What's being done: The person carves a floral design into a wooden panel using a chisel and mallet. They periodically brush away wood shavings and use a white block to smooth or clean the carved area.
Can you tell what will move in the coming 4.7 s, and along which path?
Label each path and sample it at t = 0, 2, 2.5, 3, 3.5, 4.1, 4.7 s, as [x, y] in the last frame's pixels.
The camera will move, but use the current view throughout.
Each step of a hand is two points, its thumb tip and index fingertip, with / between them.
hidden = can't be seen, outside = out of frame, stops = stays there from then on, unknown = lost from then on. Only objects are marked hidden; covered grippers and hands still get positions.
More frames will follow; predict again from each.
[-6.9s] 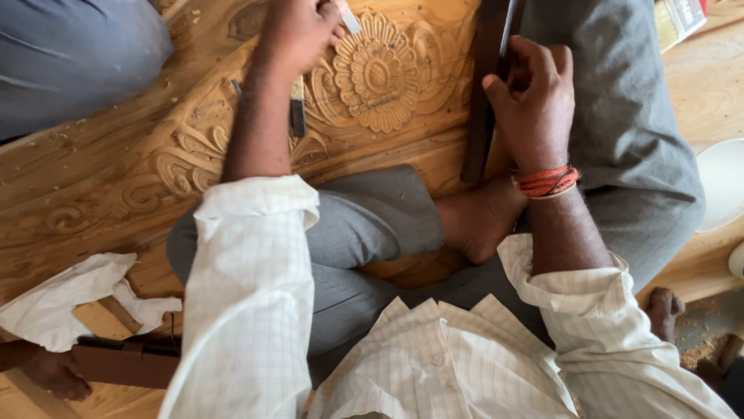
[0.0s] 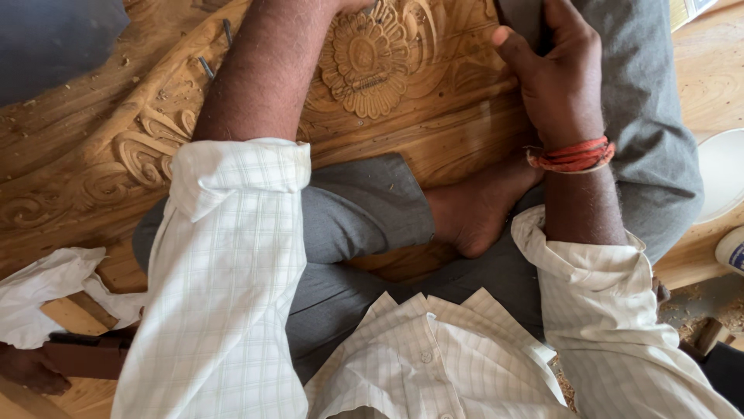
slim steel carving chisel: hidden [382, 24] [392, 106] [431, 73] [412, 45] [405, 42] [403, 44]
dark wooden bar mallet: [522, 21] [513, 28] [493, 40] [489, 32] [489, 32] hidden hidden
right hand: [499, 30]/[514, 14] [503, 27]/[527, 16] [473, 60]/[510, 35] [455, 87]/[458, 78] [442, 52]/[447, 53] [440, 46]/[430, 33] [440, 44]/[438, 40]

